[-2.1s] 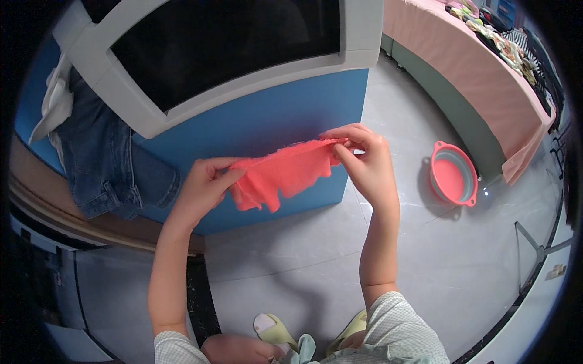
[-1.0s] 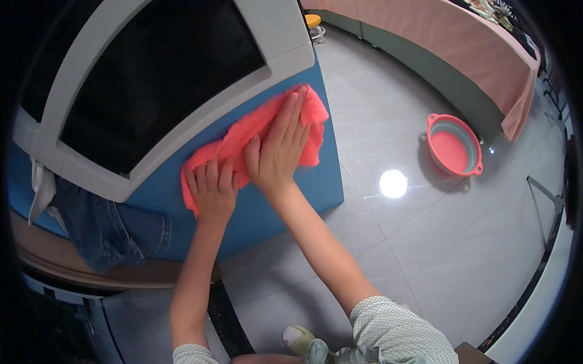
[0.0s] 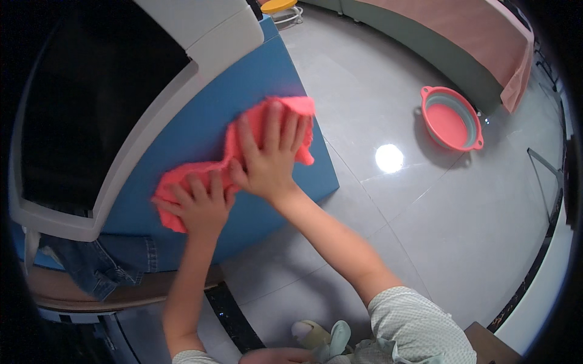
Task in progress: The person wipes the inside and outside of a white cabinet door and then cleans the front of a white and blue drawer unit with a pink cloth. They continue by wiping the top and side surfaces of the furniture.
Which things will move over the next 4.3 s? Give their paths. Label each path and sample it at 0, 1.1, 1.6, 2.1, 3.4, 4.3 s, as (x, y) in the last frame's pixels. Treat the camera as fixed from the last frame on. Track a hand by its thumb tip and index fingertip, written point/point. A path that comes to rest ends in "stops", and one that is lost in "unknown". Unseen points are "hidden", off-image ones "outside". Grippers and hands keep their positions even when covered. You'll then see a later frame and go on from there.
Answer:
pink cloth: (235, 160) (277, 163) (243, 138) (293, 174) (281, 175) (190, 169)
left hand: (230, 184)/(212, 166) (264, 190)/(260, 166) (246, 178)/(228, 147) (279, 197)/(289, 177) (280, 198)/(293, 171) (187, 189)/(178, 168)
right hand: (228, 157)/(236, 115) (272, 156)/(306, 124) (239, 141)/(266, 89) (304, 168)/(334, 149) (306, 161)/(339, 153) (209, 176)/(175, 169)

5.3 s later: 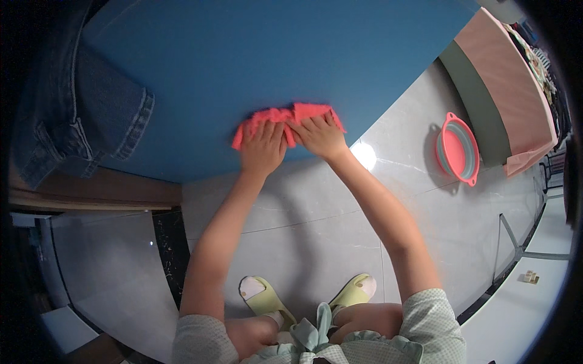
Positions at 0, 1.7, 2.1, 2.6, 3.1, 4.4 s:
pink cloth: (289, 123) (274, 152) (325, 144) (247, 156) (299, 141) (255, 137)
left hand: (282, 138)/(274, 117) (272, 149)/(281, 141) (323, 145)/(333, 135) (241, 161)/(251, 145) (281, 149)/(291, 140) (260, 146)/(241, 140)
right hand: (291, 134)/(282, 115) (279, 146)/(260, 153) (326, 144)/(308, 141) (237, 154)/(235, 151) (276, 144)/(273, 143) (273, 149)/(256, 137)

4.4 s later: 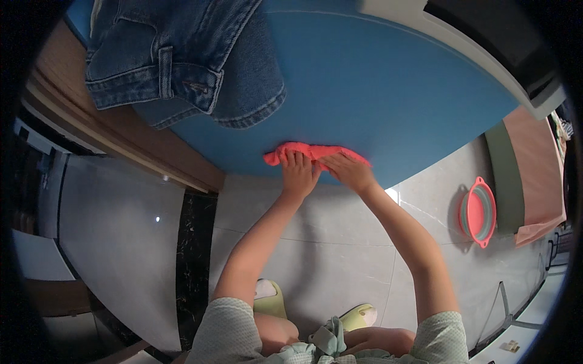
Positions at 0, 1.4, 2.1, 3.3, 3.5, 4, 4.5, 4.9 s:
pink cloth: (315, 154) (275, 120) (240, 123) (232, 147) (240, 151) (249, 156) (322, 164) (304, 160)
left hand: (317, 163)/(302, 152) (273, 126)/(251, 107) (246, 131)/(216, 121) (259, 147)/(245, 144) (249, 151)/(238, 148) (245, 153)/(248, 147) (310, 160)/(316, 151) (293, 158)/(302, 148)
right hand: (328, 170)/(318, 154) (273, 129)/(261, 107) (264, 138)/(243, 123) (245, 162)/(227, 153) (247, 166)/(228, 161) (258, 170)/(238, 170) (334, 165)/(313, 170) (314, 163)/(290, 164)

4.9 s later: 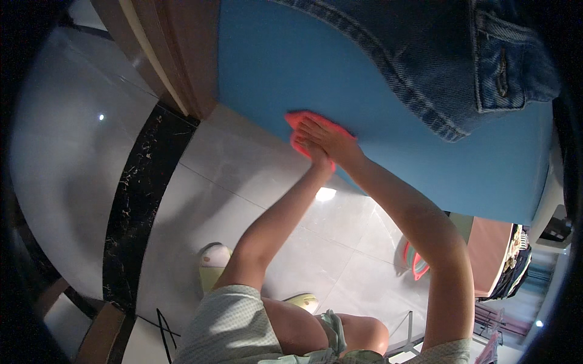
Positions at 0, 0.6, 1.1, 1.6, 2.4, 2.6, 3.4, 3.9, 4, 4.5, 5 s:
pink cloth: (319, 133) (279, 112) (344, 163) (268, 58) (469, 161) (449, 173) (406, 147) (343, 143) (330, 147) (233, 144) (178, 64)
left hand: (313, 127)/(322, 120) (267, 111)/(281, 100) (328, 144)/(345, 141) (280, 60)/(278, 47) (446, 172)/(462, 160) (426, 179)/(443, 173) (367, 142)/(400, 147) (302, 159)/(325, 141) (293, 170)/(314, 145) (216, 181)/(209, 150) (169, 105)/(152, 70)
right hand: (325, 141)/(300, 129) (268, 127)/(262, 106) (342, 165)/(325, 149) (312, 78)/(282, 50) (468, 179)/(490, 164) (444, 184)/(467, 177) (407, 169)/(425, 153) (343, 163)/(352, 143) (334, 168)/(345, 143) (248, 166)/(265, 127) (178, 81)/(216, 34)

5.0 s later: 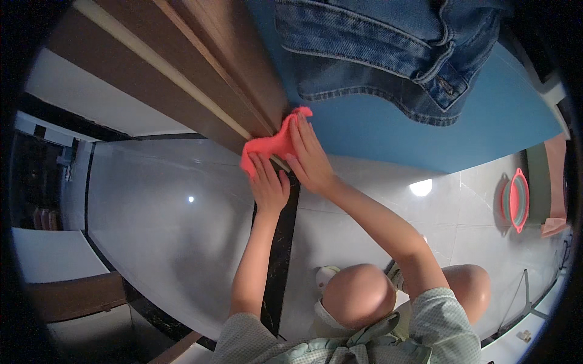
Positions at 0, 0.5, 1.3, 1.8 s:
pink cloth: (278, 144) (272, 137) (281, 145) (296, 155)
left hand: (282, 171)/(258, 153) (278, 160)/(255, 141) (286, 179)/(272, 153) (286, 170)/(293, 161)
right hand: (287, 155)/(295, 119) (276, 141)/(280, 110) (278, 152)/(286, 124) (291, 160)/(299, 138)

